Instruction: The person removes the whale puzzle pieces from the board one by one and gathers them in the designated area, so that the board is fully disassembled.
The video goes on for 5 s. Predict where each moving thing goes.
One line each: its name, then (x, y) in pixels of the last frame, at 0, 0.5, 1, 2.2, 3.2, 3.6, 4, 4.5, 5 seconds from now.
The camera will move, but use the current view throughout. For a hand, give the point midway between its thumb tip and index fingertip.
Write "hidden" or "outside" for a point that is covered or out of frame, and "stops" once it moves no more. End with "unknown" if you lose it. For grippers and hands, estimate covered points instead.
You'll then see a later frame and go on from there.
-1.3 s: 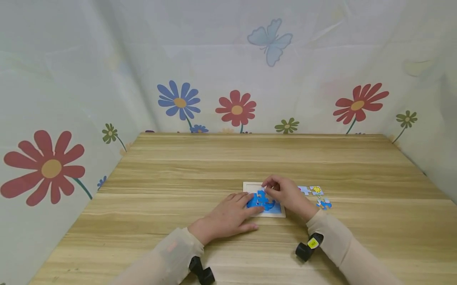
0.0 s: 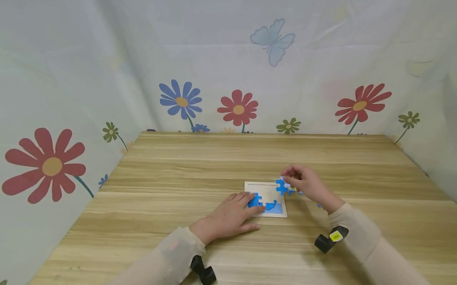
blue cross-shaped whale back puzzle piece: (283, 186) (291, 187) (300, 192) (306, 203) (310, 205) stops
right hand: (277, 176) (287, 177) (294, 182) (301, 194) (292, 186) (282, 184) (271, 185) (258, 190) (253, 194)

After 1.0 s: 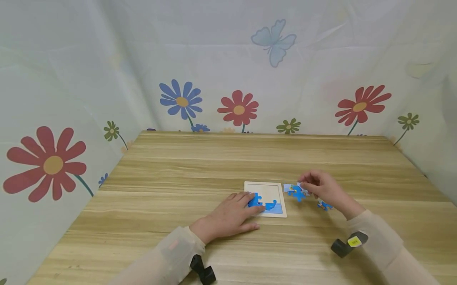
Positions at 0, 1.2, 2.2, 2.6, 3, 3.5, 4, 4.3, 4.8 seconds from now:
blue cross-shaped whale back puzzle piece: (299, 192) (306, 203) (309, 205) stops
right hand: (294, 182) (300, 194) (291, 186) (282, 184) (271, 185) (258, 190) (253, 194) (253, 193) (253, 189)

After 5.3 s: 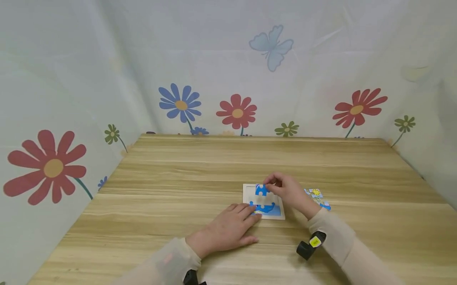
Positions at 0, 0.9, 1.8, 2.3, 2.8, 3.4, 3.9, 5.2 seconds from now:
whale head puzzle piece: (261, 190) (285, 191) (290, 203) stops
light blue whale tail corner puzzle piece: (274, 210) (274, 210) (274, 210) (274, 210) (274, 210) (275, 210) (276, 210) (298, 203)
right hand: (260, 184) (281, 185) (286, 197) (285, 194) (275, 198) (270, 203) (270, 202) (290, 193)

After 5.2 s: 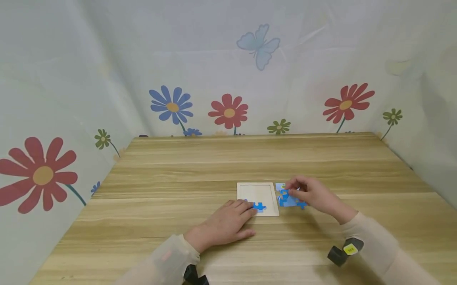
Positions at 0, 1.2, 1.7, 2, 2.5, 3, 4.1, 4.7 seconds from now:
light blue whale tail corner puzzle piece: (288, 199) (323, 212) stops
right hand: (282, 190) (311, 202) (313, 204) (314, 202) (301, 190) (284, 187) (257, 203) (256, 202)

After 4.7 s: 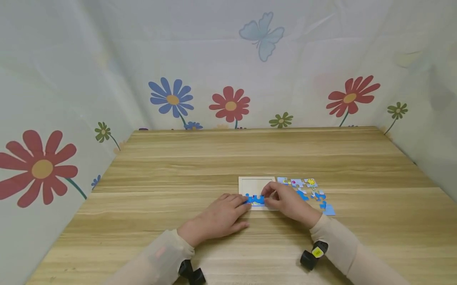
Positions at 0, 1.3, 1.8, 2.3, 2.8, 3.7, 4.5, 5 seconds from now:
blue whale belly edge puzzle piece: (258, 201) (285, 190) (298, 197) (303, 206) (308, 208) stops
left hand: (245, 212) (245, 213) (245, 212) (245, 212) (245, 212) (246, 213) (242, 199) (240, 192)
right hand: (258, 197) (284, 184) (293, 190) (300, 198) (302, 201) (300, 198) (277, 189) (258, 190)

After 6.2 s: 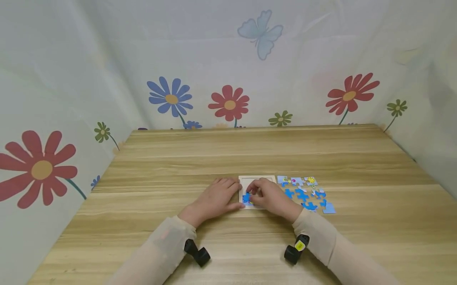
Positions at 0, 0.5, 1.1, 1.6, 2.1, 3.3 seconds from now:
blue and white corner puzzle piece: (246, 199) (247, 198) (255, 190) (265, 189) (277, 196) (288, 206)
right hand: (244, 194) (243, 192) (251, 183) (261, 181) (271, 187) (281, 198)

